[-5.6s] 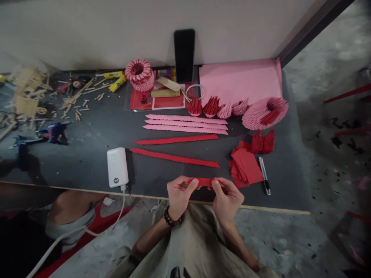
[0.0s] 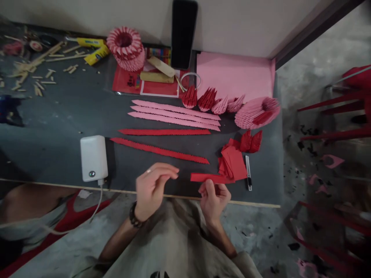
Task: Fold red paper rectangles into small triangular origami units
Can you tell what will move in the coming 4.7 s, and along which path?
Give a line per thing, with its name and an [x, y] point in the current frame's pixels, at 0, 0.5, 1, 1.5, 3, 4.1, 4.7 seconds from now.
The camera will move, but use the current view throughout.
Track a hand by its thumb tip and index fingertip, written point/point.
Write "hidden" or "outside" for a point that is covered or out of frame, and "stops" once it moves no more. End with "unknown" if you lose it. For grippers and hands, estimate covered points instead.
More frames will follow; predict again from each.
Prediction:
red paper piece: [210, 178] [190, 184] [189, 187] [188, 181] [190, 186] [190, 181] [188, 190]
left hand: [171, 172]/[178, 167] [184, 188]/[187, 190] [186, 186]/[184, 186] [186, 180]/[179, 181] [190, 188]/[187, 194] [187, 186]/[186, 190] [185, 185]/[192, 185]
right hand: [208, 180]/[207, 189] [190, 186]/[187, 188] [187, 190]/[186, 193] [186, 188]/[185, 188] [194, 189]/[191, 189] [187, 183]/[189, 177] [193, 189]/[191, 191]

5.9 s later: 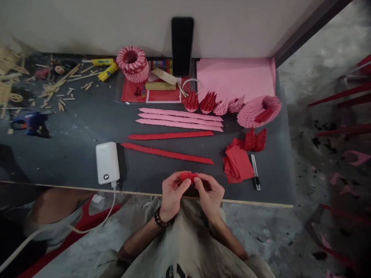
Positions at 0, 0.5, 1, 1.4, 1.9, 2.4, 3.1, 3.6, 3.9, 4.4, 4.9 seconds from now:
left hand: [191, 179]/[190, 175] [191, 176]/[191, 177] [192, 175]/[193, 176] [192, 175]/[193, 175] [194, 180]/[193, 175] [193, 180]/[193, 178] [191, 180]/[193, 179] [194, 182]/[194, 181] [192, 181]/[195, 182] [195, 186]/[191, 179] [191, 180]/[194, 177]
right hand: [197, 179]/[196, 176] [197, 183]/[195, 180] [198, 184]/[193, 182] [199, 182]/[197, 180] [197, 178]/[196, 181] [197, 179]/[195, 177] [196, 179]/[194, 179] [197, 182]/[196, 180] [200, 189]/[194, 188] [197, 186]/[196, 184] [192, 188]/[194, 189]

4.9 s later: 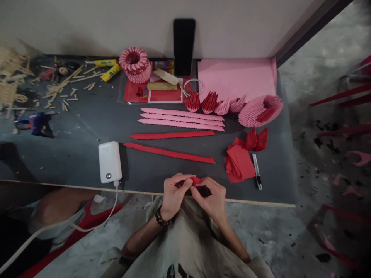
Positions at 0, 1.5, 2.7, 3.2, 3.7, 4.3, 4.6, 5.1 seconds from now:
left hand: [193, 179]/[195, 176] [196, 180]/[196, 176] [194, 178]/[196, 177] [194, 177]/[195, 176] [197, 182]/[196, 179] [193, 185]/[197, 181] [197, 193]/[194, 186] [195, 184]/[198, 182]
right hand: [194, 187]/[196, 188] [201, 181]/[199, 181] [200, 176]/[198, 172] [199, 178]/[197, 175] [202, 183]/[201, 180] [202, 185]/[199, 184] [200, 190]/[196, 189] [202, 184]/[201, 182]

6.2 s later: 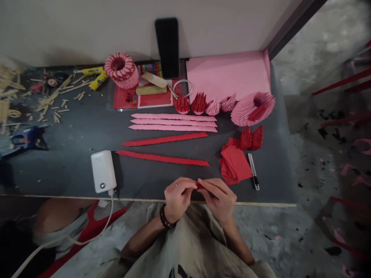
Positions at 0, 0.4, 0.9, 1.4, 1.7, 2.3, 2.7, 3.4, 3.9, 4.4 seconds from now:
red paper piece: [199, 185] [208, 179] [209, 173] [209, 173] [209, 172] [207, 172] [207, 171] [207, 172] [205, 171] [208, 166]
left hand: [194, 186]/[200, 187] [204, 166]/[208, 160] [202, 170]/[206, 170] [202, 170]/[206, 170] [201, 170]/[206, 170] [201, 170]/[205, 170] [199, 169]/[205, 170] [200, 170]/[205, 169] [200, 169]/[204, 168] [197, 169]/[205, 161]
right hand: [203, 187]/[200, 180] [211, 181]/[208, 179] [214, 176]/[210, 172] [214, 175]/[209, 171] [213, 174]/[209, 170] [213, 173]/[207, 170] [211, 173]/[205, 167] [213, 171]/[210, 171] [211, 172]/[209, 171] [213, 173]/[210, 166]

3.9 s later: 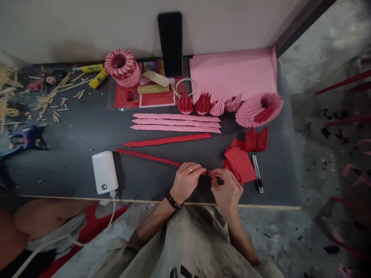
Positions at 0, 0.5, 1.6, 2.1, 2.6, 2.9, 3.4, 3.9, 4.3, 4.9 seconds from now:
red paper piece: [241, 163] [241, 163] [237, 159] [238, 162] [228, 176] [200, 191] [195, 185] [197, 184] [199, 188] [195, 186]
left hand: [204, 171]/[208, 170] [201, 171]/[210, 164] [173, 175]/[175, 162] [184, 177]/[186, 162] [200, 197]/[198, 177] [191, 193]/[197, 193] [187, 188]/[185, 189] [187, 184]/[187, 182] [188, 187]/[185, 193] [186, 187]/[182, 193]
right hand: [215, 174]/[213, 173] [217, 176]/[214, 168] [240, 176]/[240, 165] [239, 179]/[238, 173] [231, 188]/[228, 183] [209, 198]/[209, 193] [205, 189]/[210, 190] [207, 184]/[211, 181] [191, 191]/[203, 175] [203, 192]/[205, 189]

